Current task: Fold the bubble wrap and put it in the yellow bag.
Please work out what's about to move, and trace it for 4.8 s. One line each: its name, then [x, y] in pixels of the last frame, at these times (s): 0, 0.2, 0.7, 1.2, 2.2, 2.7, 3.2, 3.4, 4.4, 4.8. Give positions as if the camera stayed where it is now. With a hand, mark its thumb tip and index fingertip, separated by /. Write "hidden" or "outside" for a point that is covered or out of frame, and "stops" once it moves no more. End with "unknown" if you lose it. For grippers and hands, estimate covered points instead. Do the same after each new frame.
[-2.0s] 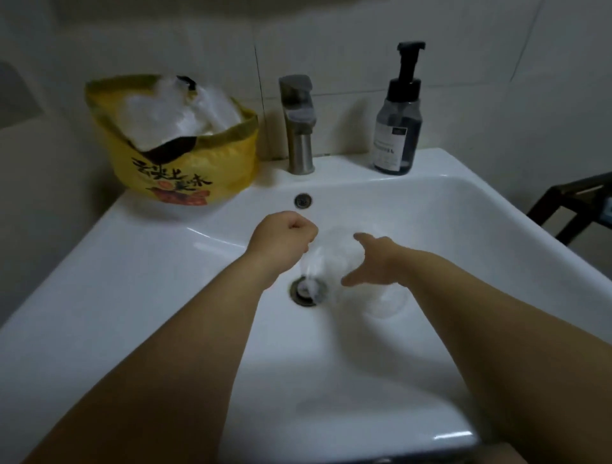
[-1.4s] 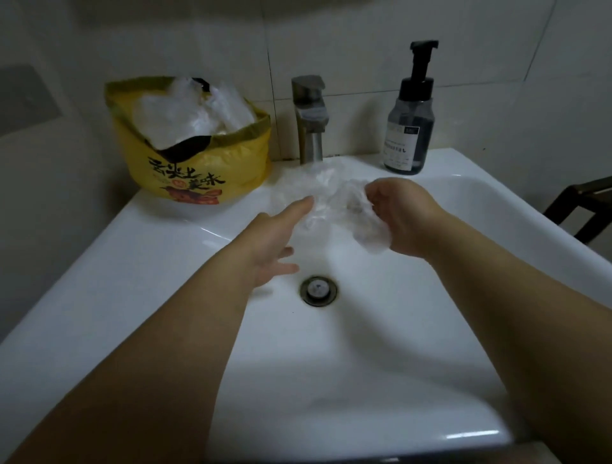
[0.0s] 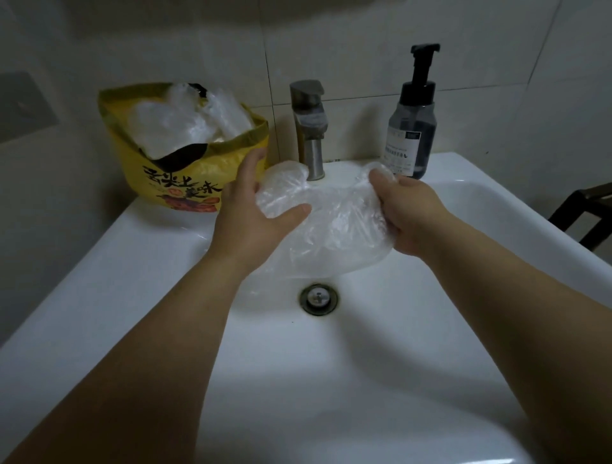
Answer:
clear bubble wrap sheet: [327, 225] [332, 226] [321, 207] [338, 243] [319, 209] [318, 220] [310, 231] [306, 218] [290, 237] [283, 205]
left hand: [307, 199]/[266, 144] [304, 212]/[298, 199] [275, 189]/[282, 184] [324, 188]/[326, 210] [266, 166]/[284, 171] [259, 192]/[269, 177] [273, 226]/[268, 222] [260, 205]/[266, 202] [252, 186]/[262, 185] [348, 211]/[353, 222]
right hand: [368, 172]/[366, 181] [366, 169]/[372, 182] [377, 172]/[368, 171] [348, 167]/[343, 185] [392, 146]/[376, 167] [358, 191]/[360, 165] [355, 205]/[352, 204] [362, 184]/[354, 190] [336, 249]/[343, 258] [308, 217]/[307, 231]

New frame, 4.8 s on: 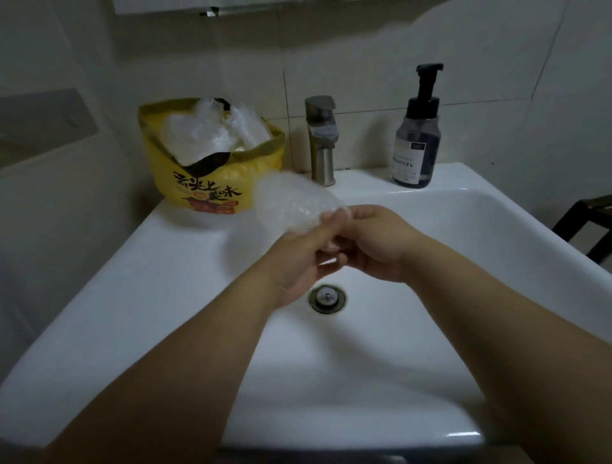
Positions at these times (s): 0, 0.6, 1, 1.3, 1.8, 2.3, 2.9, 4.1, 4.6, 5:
clear bubble wrap sheet: [296, 206] [273, 218] [300, 225] [294, 227] [309, 233] [318, 251] [317, 214] [307, 198] [299, 206] [309, 199]
left hand: [354, 212]/[359, 224] [259, 188]/[261, 185] [278, 219]/[278, 221] [299, 238]/[298, 235] [309, 227]/[320, 221] [321, 219]/[324, 226] [295, 217]/[303, 210] [317, 189]/[317, 194] [290, 179]/[317, 189] [293, 190]/[300, 191]
right hand: [319, 218]/[317, 230] [315, 264]/[327, 280] [328, 252]/[298, 203] [290, 236]/[296, 258] [304, 218]/[325, 218] [305, 224]/[326, 198] [331, 213]/[324, 213] [318, 216]/[314, 223] [308, 225]/[308, 231] [327, 203]/[317, 204]

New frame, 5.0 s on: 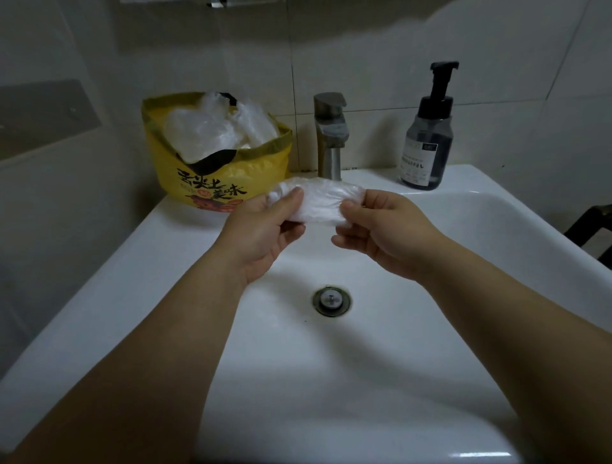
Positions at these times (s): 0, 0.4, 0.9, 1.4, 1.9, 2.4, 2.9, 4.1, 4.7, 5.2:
clear bubble wrap sheet: [318, 200] [326, 215] [327, 223] [326, 213] [291, 198] [313, 209] [329, 213] [287, 207] [219, 105] [223, 134]
left hand: [301, 190]/[309, 191] [303, 214]/[314, 207] [318, 215]/[311, 220] [312, 217]/[313, 209] [336, 200]/[355, 217] [301, 189]/[305, 206] [301, 209]/[312, 209] [281, 174]/[315, 195] [153, 71]/[196, 102] [212, 184]/[218, 146]
right hand: [337, 204]/[326, 205] [353, 212]/[353, 207] [344, 220]/[345, 217] [347, 223]/[338, 222] [314, 227]/[308, 237] [330, 216]/[326, 224] [354, 209]/[344, 207] [307, 221]/[302, 231] [258, 118]/[257, 130] [245, 136]/[236, 137]

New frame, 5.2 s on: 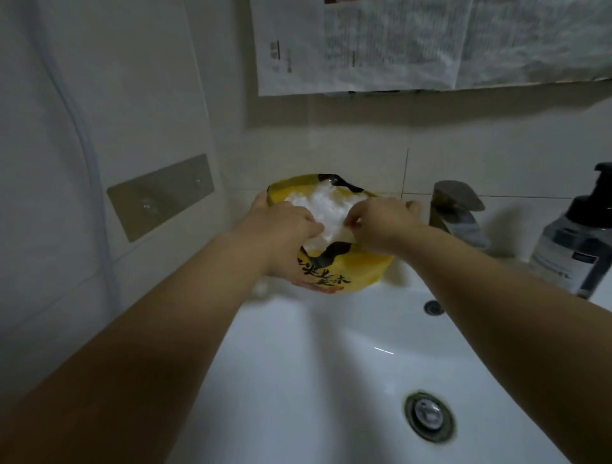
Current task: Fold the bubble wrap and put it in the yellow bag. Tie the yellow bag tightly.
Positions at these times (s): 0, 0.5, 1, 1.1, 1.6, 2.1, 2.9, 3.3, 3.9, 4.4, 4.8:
clear bubble wrap sheet: [330, 215] [368, 251] hidden hidden hidden hidden hidden hidden hidden hidden hidden
yellow drawstring bag: [330, 241] [365, 290] outside outside outside outside outside outside outside outside outside
left hand: [318, 274]/[324, 229] [348, 262]/[337, 274] [447, 420]/[433, 421] [447, 414]/[433, 405] [456, 413]/[425, 423] [440, 390]/[432, 322] [431, 394]/[431, 334] [522, 418]/[466, 325] [454, 385]/[452, 357] [468, 364]/[470, 370] [432, 326]/[429, 329]
right hand: [353, 221]/[341, 218] [390, 267]/[411, 285] [467, 431]/[483, 455] [470, 425]/[472, 421] [451, 368]/[460, 345] [443, 406]/[426, 405] [462, 347]/[449, 350] [454, 349]/[439, 355] [486, 320]/[483, 329] [441, 335]/[454, 307] [449, 364]/[458, 363]

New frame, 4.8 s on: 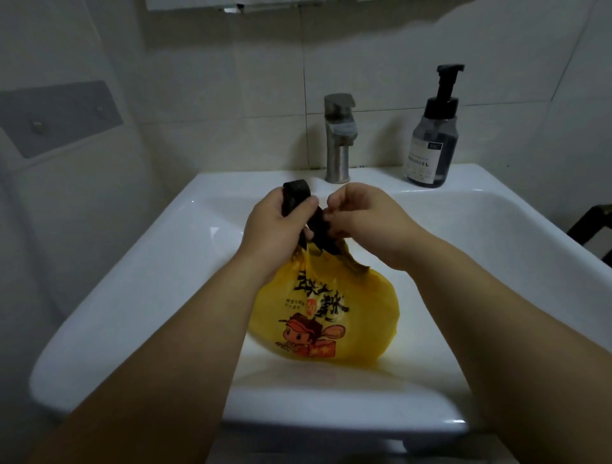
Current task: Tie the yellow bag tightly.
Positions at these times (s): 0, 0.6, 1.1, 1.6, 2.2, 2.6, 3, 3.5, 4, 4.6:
left hand: [312, 195]/[311, 198] [316, 204]/[322, 218] [311, 188]/[292, 200] [304, 204]/[308, 200] [301, 185]/[305, 208] [281, 179]/[292, 204] [275, 177]/[289, 200] [276, 176]/[291, 200] [275, 175]/[293, 199] [245, 177]/[266, 195]
right hand: [325, 220]/[326, 212] [308, 230]/[305, 235] [305, 227]/[303, 236] [314, 229]/[313, 209] [282, 240]/[286, 230] [296, 239]/[306, 244] [298, 229]/[311, 248] [313, 231]/[298, 214] [306, 222]/[304, 234] [312, 234]/[309, 243]

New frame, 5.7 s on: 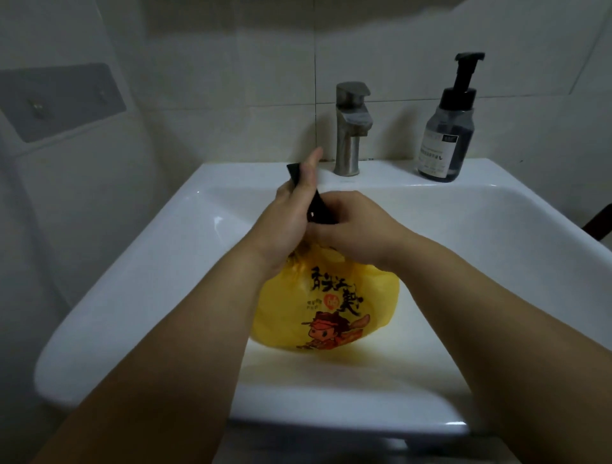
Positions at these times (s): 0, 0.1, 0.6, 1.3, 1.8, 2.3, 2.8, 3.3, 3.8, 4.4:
yellow drawstring bag: [324, 297] [324, 297] [333, 299] [336, 299] [338, 297] [340, 299] [340, 296] [344, 304] [343, 301] [350, 301]
left hand: [312, 154]/[329, 142] [330, 151]/[332, 160] [352, 243]/[342, 239] [337, 252]/[326, 262] [332, 227]/[338, 217] [333, 234]/[320, 266] [318, 202]/[335, 208] [349, 243]/[351, 241] [345, 210]/[351, 238] [319, 195]/[341, 221]
right hand: [294, 223]/[296, 221] [301, 212]/[303, 216] [337, 181]/[334, 199] [339, 199]/[348, 215] [331, 196]/[326, 215] [356, 175]/[346, 194] [339, 181]/[339, 192] [317, 189]/[335, 208] [336, 191]/[332, 186] [337, 191]/[323, 199]

